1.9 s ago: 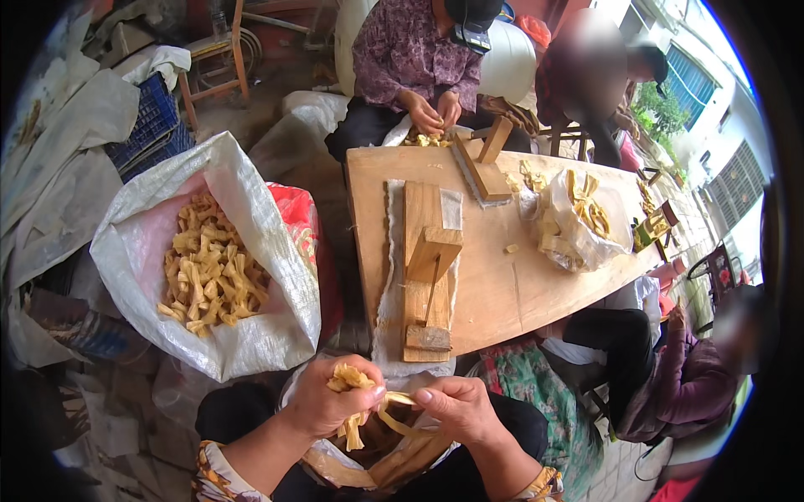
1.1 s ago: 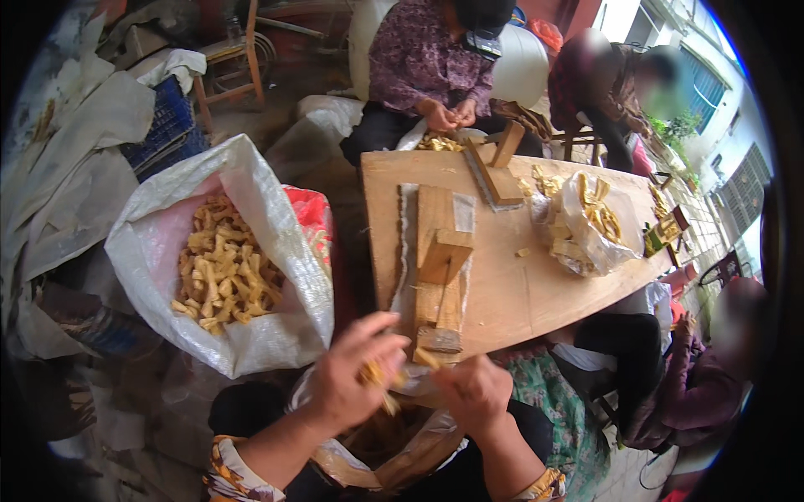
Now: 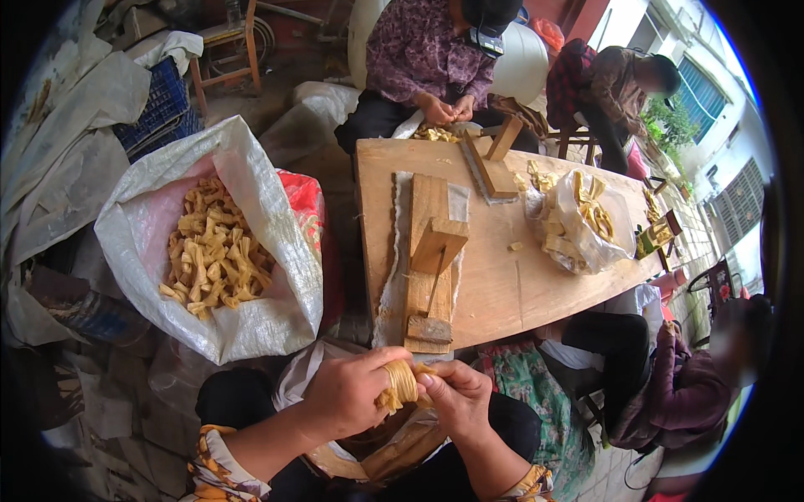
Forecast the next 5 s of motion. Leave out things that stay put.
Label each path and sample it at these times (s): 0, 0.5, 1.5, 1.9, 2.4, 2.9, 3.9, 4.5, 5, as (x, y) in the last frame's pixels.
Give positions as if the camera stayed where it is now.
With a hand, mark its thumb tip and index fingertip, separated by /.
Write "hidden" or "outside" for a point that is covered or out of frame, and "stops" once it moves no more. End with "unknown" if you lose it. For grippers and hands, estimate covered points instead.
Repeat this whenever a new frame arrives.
long yellow tofu skin strip: (402, 380) (395, 404) (440, 315) (451, 320) (446, 363) (438, 410) (410, 405) (405, 380) (394, 377)
bunch of yellow tofu skin knots: (387, 400) (366, 411) (388, 322) (303, 288) hidden hidden hidden hidden hidden
left hand: (406, 392)/(406, 370) (392, 395)/(394, 386) (411, 312)/(408, 307) (316, 269)/(307, 262) (404, 366)/(414, 363) (429, 428)/(429, 406) (410, 410)/(414, 390) (410, 387)/(419, 363) (385, 394)/(393, 381)
right hand: (421, 377)/(417, 373) (408, 388)/(396, 412) (449, 317)/(470, 315) (451, 327)/(471, 332) (379, 398)/(395, 397) (430, 371)/(421, 384) (405, 385)/(400, 380) (425, 379)/(425, 376) (389, 391)/(399, 376)

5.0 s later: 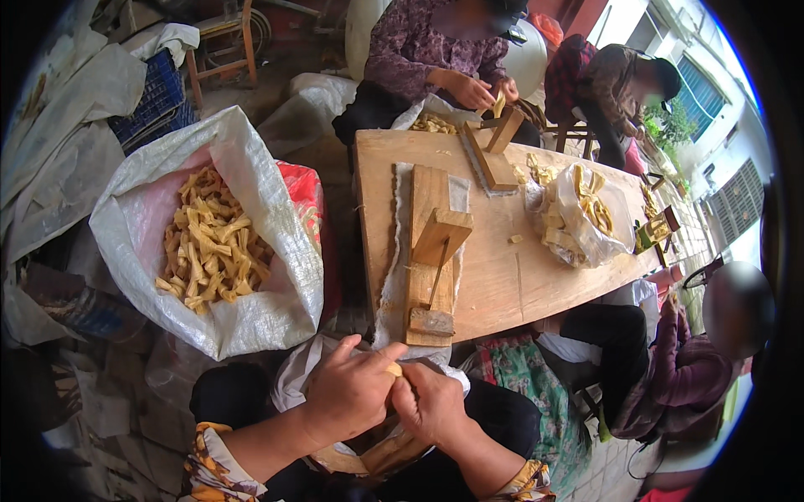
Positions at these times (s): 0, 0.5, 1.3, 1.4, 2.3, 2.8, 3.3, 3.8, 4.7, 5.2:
long yellow tofu skin strip: (394, 370) (390, 378) (440, 295) (448, 291) (404, 405) (393, 376) (390, 383) (397, 386) (401, 368) (406, 401)
bunch of yellow tofu skin knots: hidden hidden (379, 302) (357, 302) (382, 427) (385, 403) (323, 380) (343, 368) (357, 368) (372, 420)
left hand: (386, 387)/(394, 374) (376, 362)/(375, 344) (405, 292)/(396, 289) (389, 292)/(376, 299) (405, 401)/(413, 381) (386, 388)/(382, 382) (370, 365)/(368, 364) (381, 378)/(378, 371) (398, 357)/(404, 349) (410, 417)/(416, 393)
right hand: (389, 385)/(399, 369) (424, 376)/(400, 412) (456, 291)/(473, 295) (455, 291)/(472, 294) (402, 390)/(387, 404) (390, 392)/(399, 378) (423, 382)/(404, 418) (412, 382)/(408, 407) (387, 379)/(408, 374) (411, 371)/(407, 388)

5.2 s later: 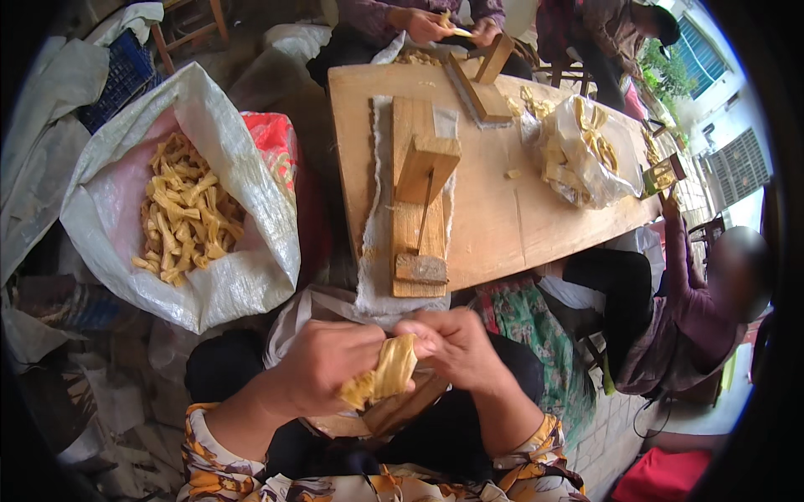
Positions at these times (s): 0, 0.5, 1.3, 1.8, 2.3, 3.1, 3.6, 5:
long yellow tofu skin strip: (397, 364) (382, 329) (373, 326) (400, 310) (438, 257) (396, 354) (387, 341) (379, 329)
bunch of yellow tofu skin knots: (359, 389) (357, 356) (307, 326) (330, 302) (338, 260) (367, 375) (370, 375) (323, 346)
left hand: (401, 384)/(406, 356) (375, 340)/(375, 323) (350, 311)/(345, 301) (375, 300)/(378, 284) (363, 243)/(357, 252) (414, 370)/(428, 335) (404, 347)/(401, 319) (364, 355)/(378, 321)
right hand: (400, 329)/(399, 347) (397, 330)/(395, 331) (410, 321)/(390, 355) (425, 309)/(417, 312) (451, 252)/(454, 252) (398, 332)/(405, 342) (408, 321)/(402, 318) (405, 311)/(377, 357)

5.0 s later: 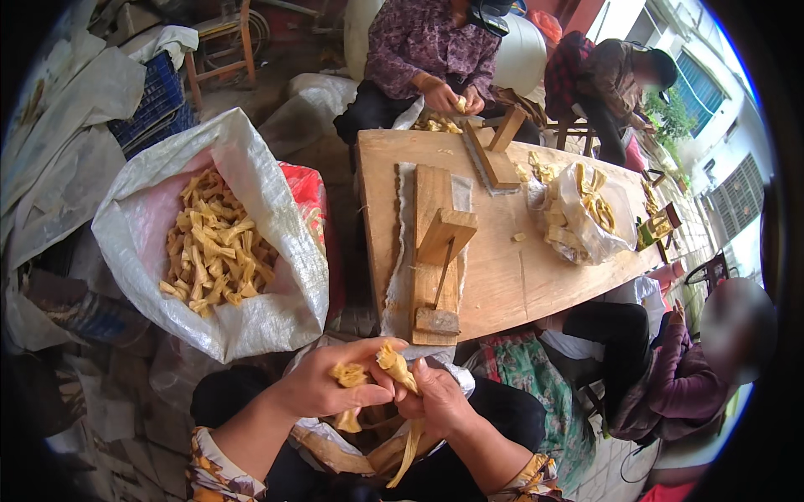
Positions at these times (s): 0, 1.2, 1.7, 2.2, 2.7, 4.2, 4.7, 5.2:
long yellow tofu skin strip: (398, 370) (480, 336) (467, 335) (413, 415) (395, 380) (441, 298) (459, 343) (431, 339)
bunch of yellow tofu skin knots: (349, 382) (374, 404) (381, 399) (388, 434) (384, 405) (397, 302) (392, 376) (368, 340)
left hand: (386, 390)/(399, 363) (390, 411)/(395, 400) (413, 407)/(406, 412) (420, 422)/(432, 396) (387, 396)/(396, 376) (419, 296)/(417, 290) (417, 361)/(426, 362) (396, 333)/(402, 320)
right hand: (421, 357)/(393, 396) (396, 400)/(411, 380) (394, 414)/(418, 412) (402, 401)/(395, 413) (397, 391)/(399, 380) (459, 301)/(464, 302) (483, 337)/(478, 319) (453, 343)/(450, 334)

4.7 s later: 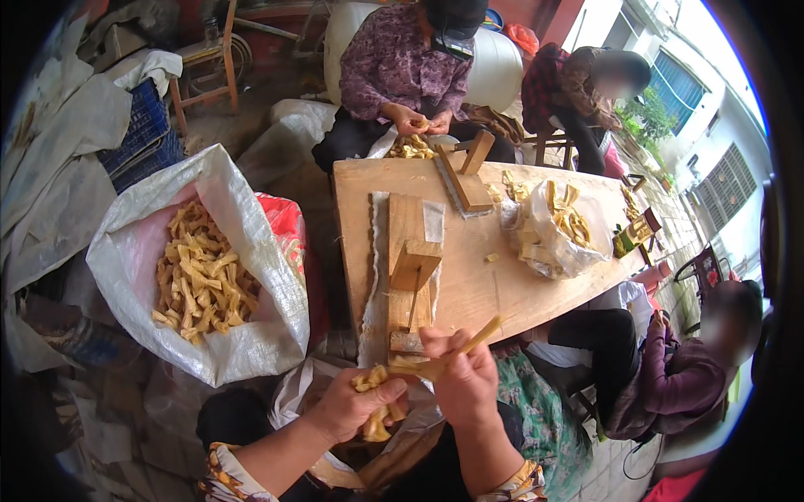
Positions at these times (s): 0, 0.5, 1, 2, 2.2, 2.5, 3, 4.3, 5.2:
long yellow tofu skin strip: (433, 363) (408, 360) (408, 326) (454, 300) (541, 274) hidden hidden hidden hidden
bunch of yellow tofu skin knots: (373, 395) (349, 363) (361, 331) hidden hidden hidden hidden hidden hidden
long yellow tofu skin strip: hidden hidden hidden hidden hidden hidden hidden (386, 450) (413, 428)
left hand: (395, 381)/(405, 382) (374, 356)/(380, 343) (389, 327)/(382, 316) (200, 248)/(175, 237) (214, 259)/(185, 236) (260, 292)/(245, 264) (260, 293)/(255, 274) (378, 408)/(393, 393) (411, 417)/(418, 421)
right hand: (456, 357)/(450, 340) (429, 364)/(427, 355) (427, 325)/(429, 321) (461, 312)/(465, 301) (549, 283)/(546, 271) (558, 250)/(555, 236) (362, 444)/(364, 442) (382, 418)/(368, 374) (394, 426)/(410, 421)

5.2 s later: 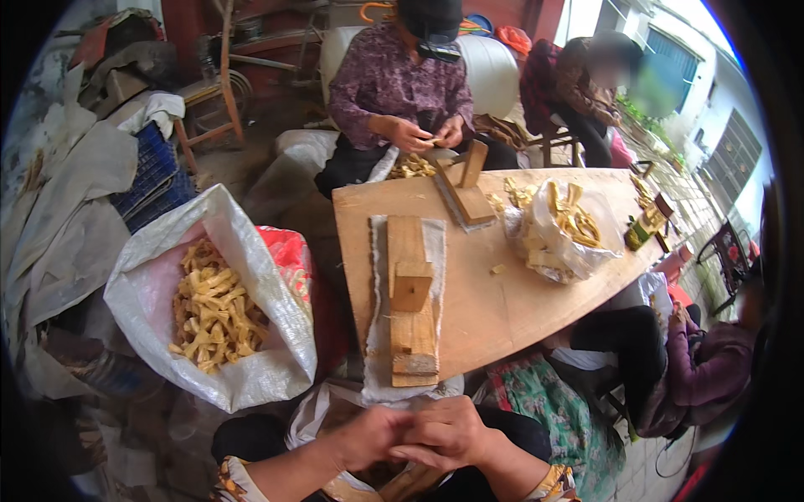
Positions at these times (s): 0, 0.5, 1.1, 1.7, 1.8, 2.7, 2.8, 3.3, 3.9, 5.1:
long yellow tofu skin strip: (422, 447) (436, 435) (404, 405) (388, 405) (392, 401) (437, 361) (412, 388) (401, 428) (397, 408) (419, 346)
yellow tofu skin knot: hidden hidden hidden hidden hidden (361, 383) (375, 420) (378, 441) (389, 430) (371, 351)
left hand: (422, 436)/(431, 440) (419, 431)/(410, 426) (397, 416)/(398, 407) (367, 383)/(365, 379) (373, 384)/(372, 380) (385, 360)/(383, 351) (395, 389)/(398, 380) (421, 453)/(432, 435) (394, 418)/(402, 407) (394, 346)/(395, 344)
right hand: (402, 445)/(418, 440) (414, 425)/(413, 429) (401, 421)/(411, 408) (423, 403)/(415, 437) (423, 401)/(416, 434) (433, 362)/(453, 362) (412, 394)/(424, 389) (425, 408)/(423, 413) (399, 420)/(404, 409) (436, 347)/(455, 349)

